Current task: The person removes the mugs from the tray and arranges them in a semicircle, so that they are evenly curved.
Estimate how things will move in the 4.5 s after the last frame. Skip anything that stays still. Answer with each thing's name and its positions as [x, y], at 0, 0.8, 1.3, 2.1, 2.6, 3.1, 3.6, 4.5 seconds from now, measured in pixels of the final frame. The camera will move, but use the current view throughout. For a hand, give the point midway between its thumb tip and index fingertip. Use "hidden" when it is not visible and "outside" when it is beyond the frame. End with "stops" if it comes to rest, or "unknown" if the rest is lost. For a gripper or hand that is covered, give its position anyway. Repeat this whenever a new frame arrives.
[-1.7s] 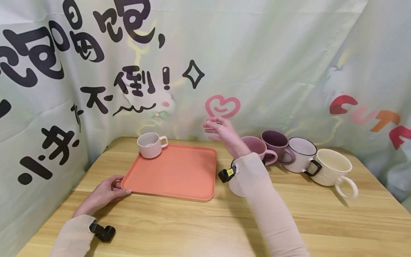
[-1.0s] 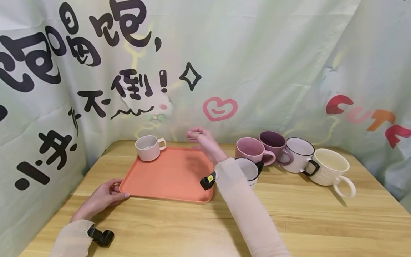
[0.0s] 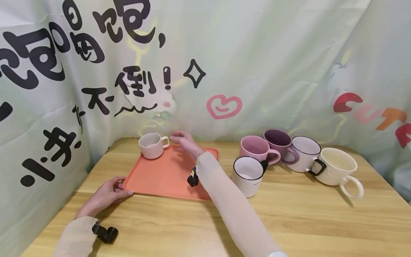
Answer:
short pale beige mug: [152, 146] [152, 148] [155, 149] [169, 145] [174, 145] [178, 146] [187, 141] [207, 135]
right hand: [173, 136] [165, 147] [168, 148] [181, 147] [188, 148] [192, 148] [202, 144] [224, 139]

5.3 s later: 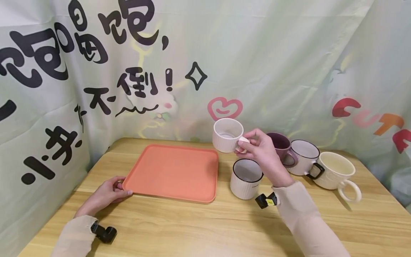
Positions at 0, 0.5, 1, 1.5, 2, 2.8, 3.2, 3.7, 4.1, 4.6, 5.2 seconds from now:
short pale beige mug: [228, 136] [242, 137] [258, 138] [276, 138] [293, 143] [316, 149] [333, 153] [355, 160] [371, 166] [381, 174] [383, 188]
right hand: [245, 141] [259, 142] [276, 144] [295, 146] [313, 150] [339, 158] [357, 163] [381, 170] [394, 176] [404, 185] [405, 198]

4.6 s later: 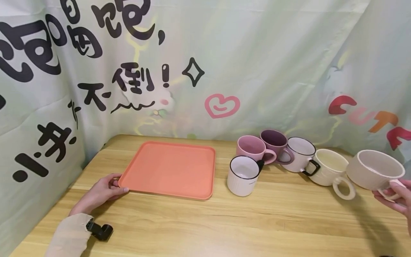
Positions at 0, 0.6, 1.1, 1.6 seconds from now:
short pale beige mug: [375, 171] [377, 184] hidden hidden
right hand: [397, 182] [398, 194] unknown

